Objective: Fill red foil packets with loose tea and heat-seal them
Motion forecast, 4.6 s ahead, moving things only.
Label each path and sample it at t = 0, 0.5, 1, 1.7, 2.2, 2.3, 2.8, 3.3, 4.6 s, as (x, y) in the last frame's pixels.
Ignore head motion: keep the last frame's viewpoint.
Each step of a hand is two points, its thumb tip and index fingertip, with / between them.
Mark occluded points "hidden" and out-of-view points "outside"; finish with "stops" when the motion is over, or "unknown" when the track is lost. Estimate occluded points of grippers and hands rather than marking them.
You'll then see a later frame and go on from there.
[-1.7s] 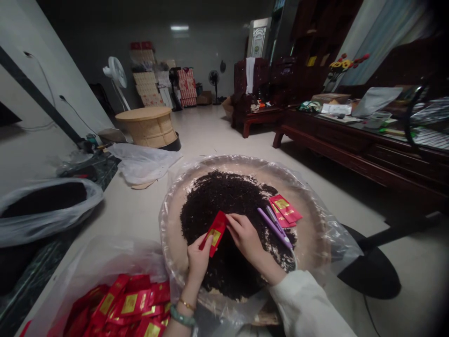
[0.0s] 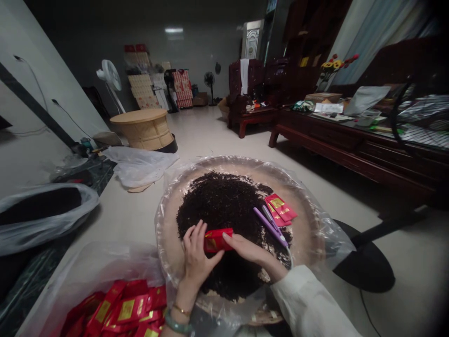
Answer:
red foil packet: (218, 241) (213, 240) (205, 237) (202, 237) (202, 238) (204, 238) (211, 239) (210, 239) hidden
left hand: (217, 245)/(206, 224) (213, 244)/(212, 228) (209, 238)/(201, 225) (206, 237)/(197, 226) (207, 238)/(198, 227) (208, 238)/(199, 226) (214, 241)/(208, 227) (214, 241)/(209, 227) unknown
right hand: (222, 234)/(211, 242) (234, 221)/(222, 231) (219, 231)/(228, 206) (212, 262)/(207, 243) (215, 228)/(219, 228) (221, 212)/(223, 214) (246, 200)/(238, 197) (232, 202)/(212, 207) (202, 276)/(195, 244)

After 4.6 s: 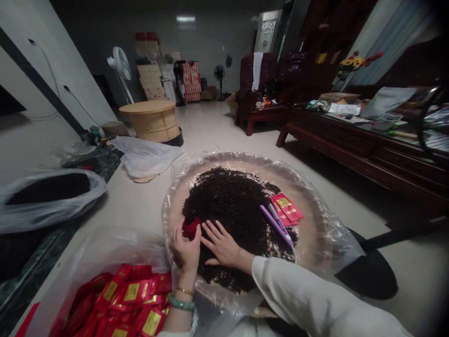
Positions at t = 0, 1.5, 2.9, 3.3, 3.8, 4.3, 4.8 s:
red foil packet: hidden (212, 232) (215, 233) (215, 233) (220, 234) (225, 239) (229, 246)
right hand: (204, 267)/(198, 236) (252, 197)/(248, 201) (242, 196)/(218, 202) (219, 237)/(216, 230) (231, 220)/(232, 210) (224, 222)/(229, 228) (223, 221)/(237, 228)

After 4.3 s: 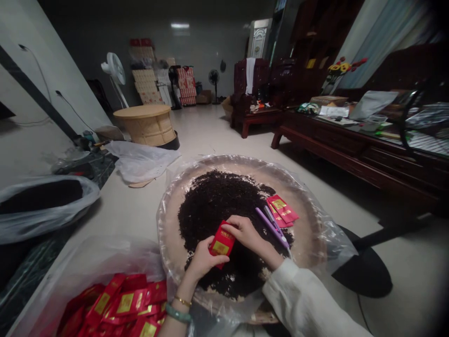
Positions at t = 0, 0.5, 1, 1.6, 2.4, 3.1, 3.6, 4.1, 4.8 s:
red foil packet: (222, 243) (226, 250) (221, 259) (218, 248) (217, 252) (218, 255) (217, 256) (217, 256) (221, 256)
purple heat sealer: (272, 227) (272, 227) (272, 227) (269, 221) (228, 234) (230, 232) (230, 233) (230, 233) (230, 238)
left hand: (229, 260)/(223, 244) (230, 269)/(227, 249) (223, 243)/(223, 248) (227, 253)/(223, 245) (228, 254)/(222, 247) (218, 244)/(223, 243) (207, 234)/(224, 245) (207, 234)/(223, 244) (213, 241)/(227, 249)
right hand: (221, 226)/(226, 232) (219, 225)/(234, 232) (214, 232)/(227, 238) (265, 221)/(269, 210) (230, 242)/(226, 234) (232, 239)/(228, 235) (232, 239)/(228, 236) (232, 240)/(229, 237) (232, 242)/(232, 236)

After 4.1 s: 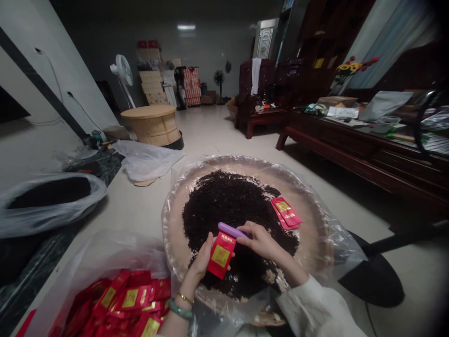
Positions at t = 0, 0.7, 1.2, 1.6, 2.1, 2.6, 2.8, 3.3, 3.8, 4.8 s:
purple heat sealer: (235, 233) (236, 237) (233, 234) (235, 233) (266, 218) (275, 231) (275, 231) (275, 231) (275, 231) (291, 216)
left hand: (211, 233)/(227, 244) (217, 241)/(231, 249) (219, 237)/(229, 243) (220, 236)/(227, 242) (220, 237)/(227, 242) (221, 243)/(223, 244) (222, 243)/(225, 244) (218, 237)/(232, 244) (206, 230)/(207, 229) (214, 264)/(200, 228)
right hand: (236, 240)/(234, 237) (237, 242)/(236, 236) (235, 240)/(232, 235) (236, 239)/(233, 235) (264, 224)/(266, 217) (224, 232)/(229, 233) (222, 230)/(231, 240) (230, 228)/(235, 239) (218, 224)/(216, 210) (271, 235)/(273, 221)

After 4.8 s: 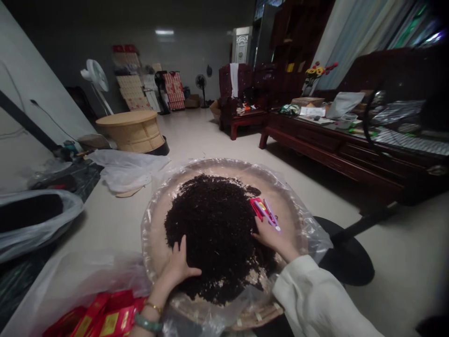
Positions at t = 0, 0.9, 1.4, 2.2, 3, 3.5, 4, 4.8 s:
pile of loose dark tea: (214, 234) (210, 234) (207, 226) (207, 231) (208, 233) (206, 233) (207, 233) (208, 230)
right hand: (253, 236)/(254, 222) (234, 196)/(242, 193) (211, 188)/(218, 184) (229, 241)/(229, 208) (240, 246)/(233, 215) (212, 238)/(223, 209) (220, 249)/(216, 226) (241, 287)/(226, 241)

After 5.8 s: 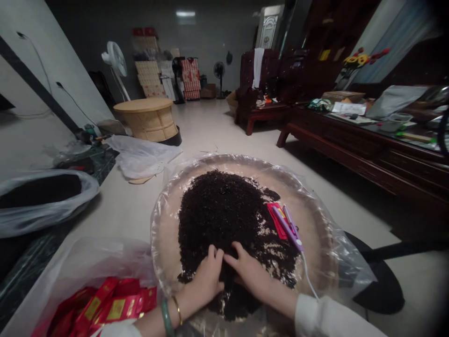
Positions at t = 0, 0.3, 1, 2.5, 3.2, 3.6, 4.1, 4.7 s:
purple heat sealer: (288, 227) (288, 227) (288, 227) (288, 227) (288, 227) (288, 227) (289, 223) (289, 214)
left hand: (217, 287)/(223, 257) (218, 213)/(216, 201) (213, 186)/(211, 182) (221, 213)/(212, 194) (222, 208)/(220, 198) (222, 209)/(221, 199) (191, 206)/(193, 201) (188, 217)/(190, 209)
right hand: (242, 280)/(222, 256) (231, 211)/(230, 198) (219, 187)/(221, 180) (230, 188)/(227, 182) (226, 201)/(219, 195) (225, 203)/(218, 197) (278, 219)/(283, 209) (274, 222)/(280, 217)

